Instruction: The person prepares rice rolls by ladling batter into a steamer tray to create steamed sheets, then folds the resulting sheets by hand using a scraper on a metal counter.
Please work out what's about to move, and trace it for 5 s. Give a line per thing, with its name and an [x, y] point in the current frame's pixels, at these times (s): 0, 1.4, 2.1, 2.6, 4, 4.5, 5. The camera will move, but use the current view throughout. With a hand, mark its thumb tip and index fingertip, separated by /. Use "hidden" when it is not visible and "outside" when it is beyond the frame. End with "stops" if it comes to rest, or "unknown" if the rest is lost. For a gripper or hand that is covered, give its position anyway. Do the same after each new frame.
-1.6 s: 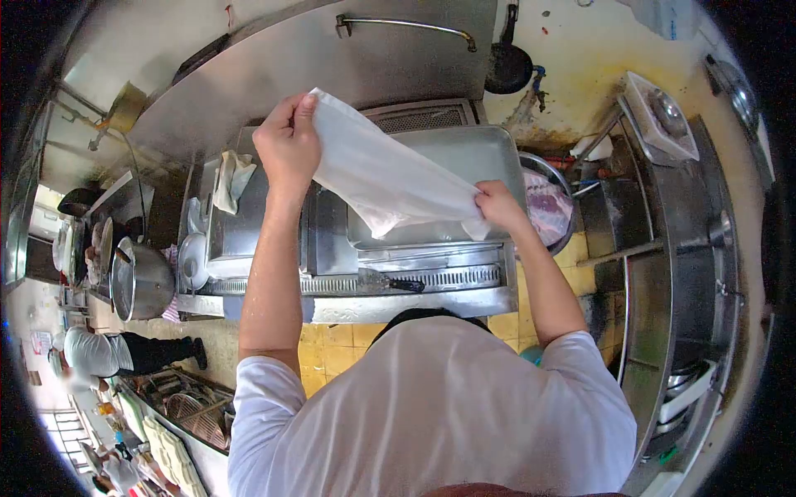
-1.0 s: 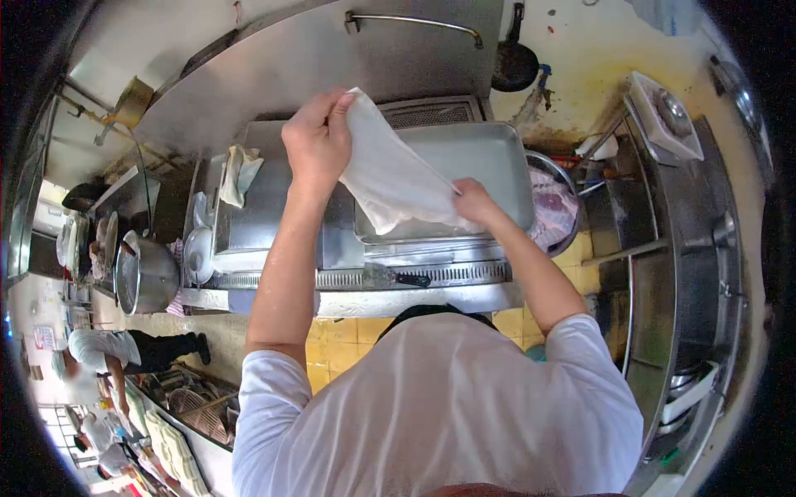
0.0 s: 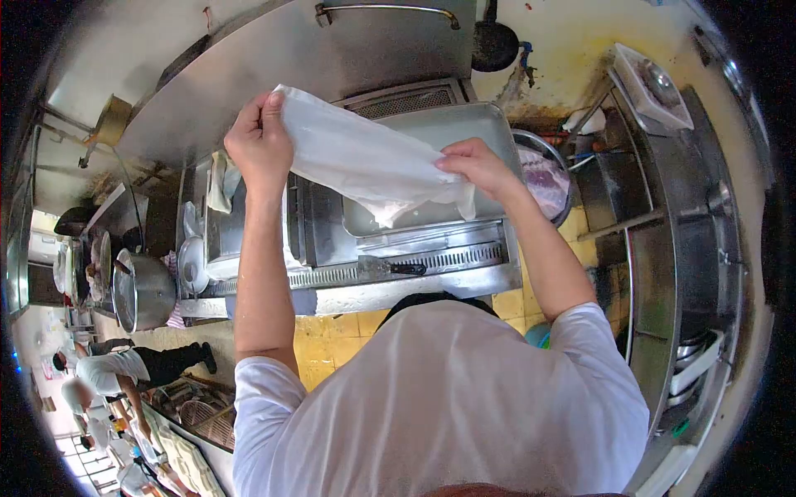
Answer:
white steaming cloth: [369, 162] [389, 182] [364, 180] [414, 209] [411, 194] [414, 200] [414, 209]
left hand: [275, 94]/[273, 95] [364, 104]/[366, 98] [284, 123]/[286, 120] [394, 169]/[391, 171] [343, 166]/[342, 168] [399, 142]/[399, 140] [381, 147]/[390, 140]
right hand: [442, 165]/[438, 169] [395, 144]/[378, 132] [449, 184]/[446, 180] [436, 168]/[434, 163] [471, 187]/[469, 181] [408, 160]/[406, 157] [409, 170]/[403, 159]

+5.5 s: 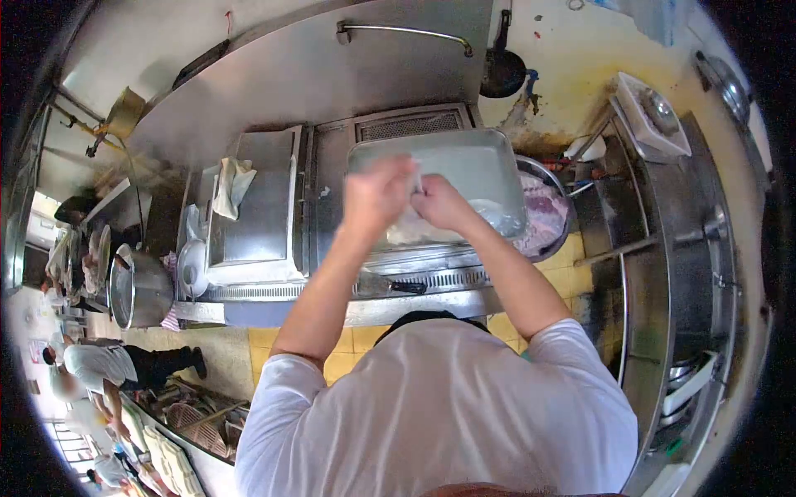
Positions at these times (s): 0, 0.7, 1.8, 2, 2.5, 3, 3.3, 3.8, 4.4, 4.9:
white steaming cloth: [417, 226] [435, 205] [415, 223] [418, 221] [414, 209] [417, 223] [420, 224] [400, 209] [417, 215] [403, 173]
left hand: [390, 166]/[395, 161] [376, 171]/[366, 169] [394, 231]/[388, 229] [408, 199]/[403, 198] [368, 161]/[369, 159] [359, 194]/[359, 193] [400, 225]/[396, 224] [339, 163]/[339, 162] [423, 179]/[417, 166] [377, 100]/[375, 97]
right hand: [425, 198]/[417, 191] [477, 162]/[478, 167] [464, 218]/[462, 216] [451, 191]/[448, 191] [470, 200]/[469, 197] [467, 213]/[467, 207] [459, 213]/[461, 214] [466, 200]/[463, 200] [430, 165]/[432, 166] [443, 184]/[433, 178]

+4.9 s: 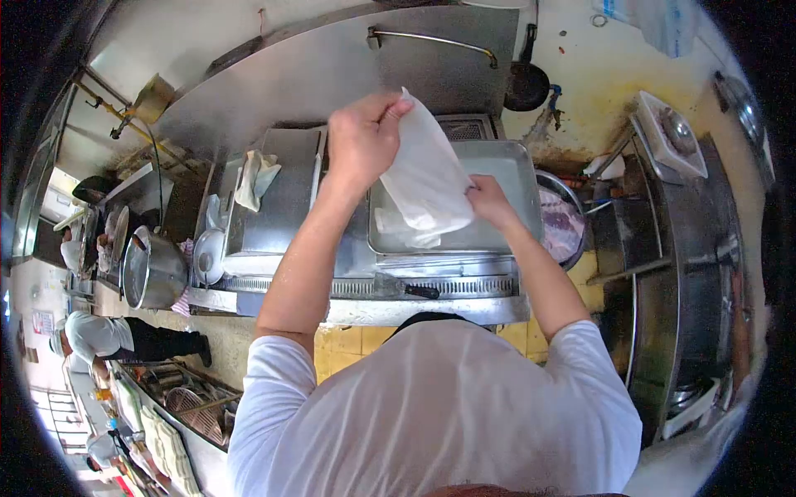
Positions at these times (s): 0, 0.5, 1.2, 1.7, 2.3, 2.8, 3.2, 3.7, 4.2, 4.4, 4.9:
white steaming cloth: [425, 176] [415, 190] [446, 220] [446, 228] [454, 219] [471, 203] [449, 215] [469, 204] [478, 206] [463, 222] [501, 201]
left hand: [406, 104]/[403, 101] [361, 126]/[359, 129] [431, 176]/[430, 175] [412, 173]/[416, 169] [434, 173]/[436, 185] [429, 222]/[425, 233] [448, 180]/[443, 170] [437, 226]/[419, 225] [421, 241]/[412, 225] [461, 197]/[461, 175] [447, 217]/[448, 223]
right hand: [463, 191]/[454, 184] [470, 202]/[465, 199] [441, 176]/[438, 176] [443, 196]/[436, 188] [440, 178]/[445, 184] [503, 128]/[501, 139] [441, 152]/[445, 157] [482, 134]/[484, 144] [496, 137]/[495, 143] [461, 169]/[462, 172] [551, 133]/[549, 139]

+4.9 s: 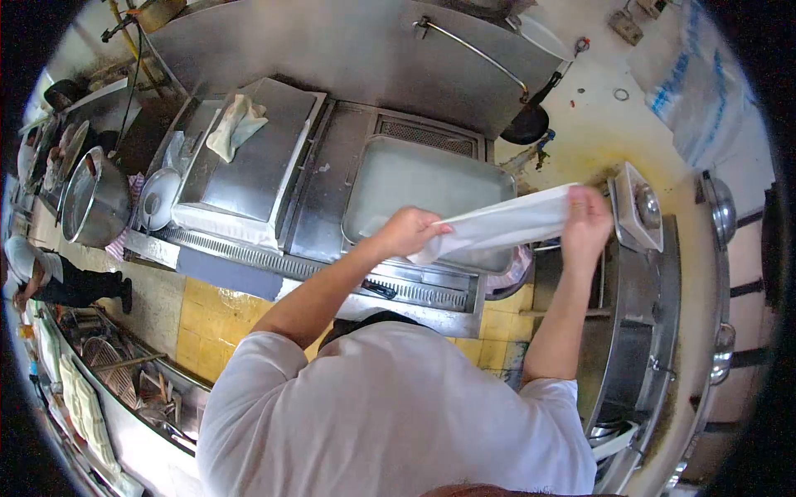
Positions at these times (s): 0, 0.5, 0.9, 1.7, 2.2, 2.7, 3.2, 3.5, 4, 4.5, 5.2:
white steaming cloth: [498, 226] [493, 182] [443, 187] [437, 199] [418, 196] [418, 196] [418, 196] hidden hidden hidden hidden
left hand: [446, 228]/[442, 233] [357, 111]/[342, 102] [386, 116]/[386, 113] [375, 242]/[375, 236] [351, 288]/[345, 282] [246, 381]/[238, 378] [213, 422]/[211, 421] [206, 437]/[207, 438] [193, 462]/[196, 464] outside outside
right hand: [576, 188]/[571, 191] [681, 210]/[675, 205] [550, 171]/[550, 162] [488, 262]/[488, 259] [465, 253]/[462, 254] [450, 237]/[456, 228] [186, 324]/[176, 313] [162, 353]/[155, 346] [136, 382]/[133, 382] [145, 419]/[141, 419] [140, 434]/[136, 432]

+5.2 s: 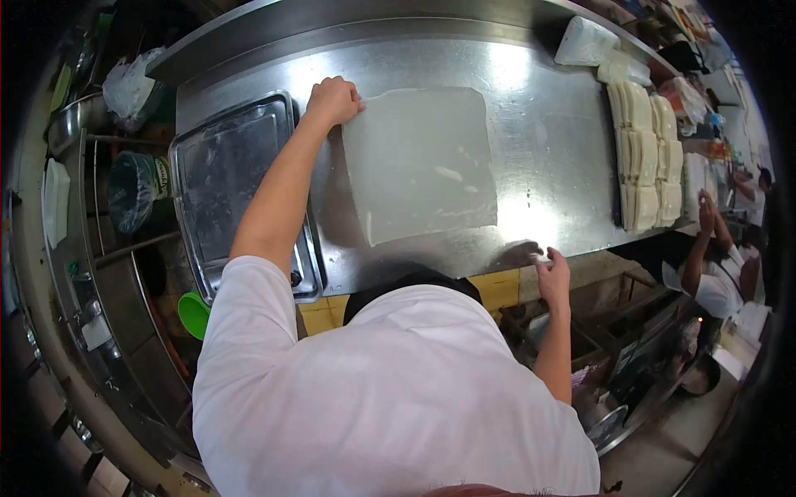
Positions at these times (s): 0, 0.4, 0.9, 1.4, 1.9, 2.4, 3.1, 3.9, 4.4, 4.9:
steamed rice sheet: [420, 162] [419, 163] [419, 161] [418, 163] [413, 164] [418, 162] [427, 181] [425, 189] stops
left hand: [361, 106]/[351, 99] [367, 103]/[363, 97] [367, 100]/[361, 95] [359, 100]/[351, 90] [358, 106]/[348, 103] [357, 105]/[349, 103] [352, 147]/[350, 143] [339, 202]/[338, 194] [352, 149]/[345, 140] [368, 157]/[359, 153]
right hand: [540, 263]/[550, 248] [550, 228]/[558, 212] [532, 186]/[537, 168] [442, 102]/[439, 82] [369, 93]/[363, 91] [469, 97]/[462, 96] [504, 132]/[501, 130] [479, 154]/[496, 131] [340, 193]/[347, 155] [457, 138]/[469, 119]

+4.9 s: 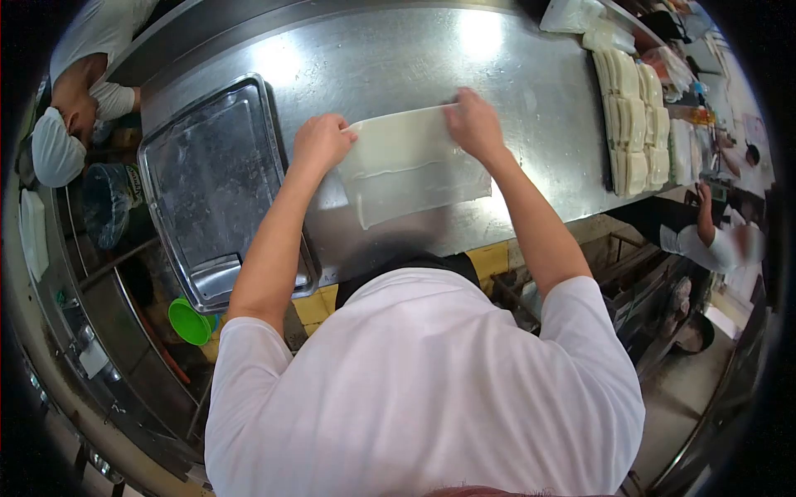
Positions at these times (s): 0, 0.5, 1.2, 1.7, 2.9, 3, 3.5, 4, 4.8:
steamed rice sheet: [410, 162] [414, 163] [419, 162] [429, 196] [422, 207] [426, 205] [478, 224] [537, 234] [172, 307]
left hand: [353, 136]/[343, 131] [351, 136]/[343, 135] [347, 156]/[341, 152] [360, 242]/[356, 234] [374, 219]/[364, 215] [374, 215]/[365, 215] [423, 208]/[406, 214] [559, 213]/[531, 206] [117, 262]/[116, 266]
right hand: [447, 109]/[458, 88] [456, 118]/[440, 117] [501, 127]/[496, 124] [509, 202]/[502, 196] [418, 219]/[414, 203] [452, 226]/[450, 210] [530, 251]/[531, 238] [533, 241]/[534, 227] [252, 252]/[249, 233]

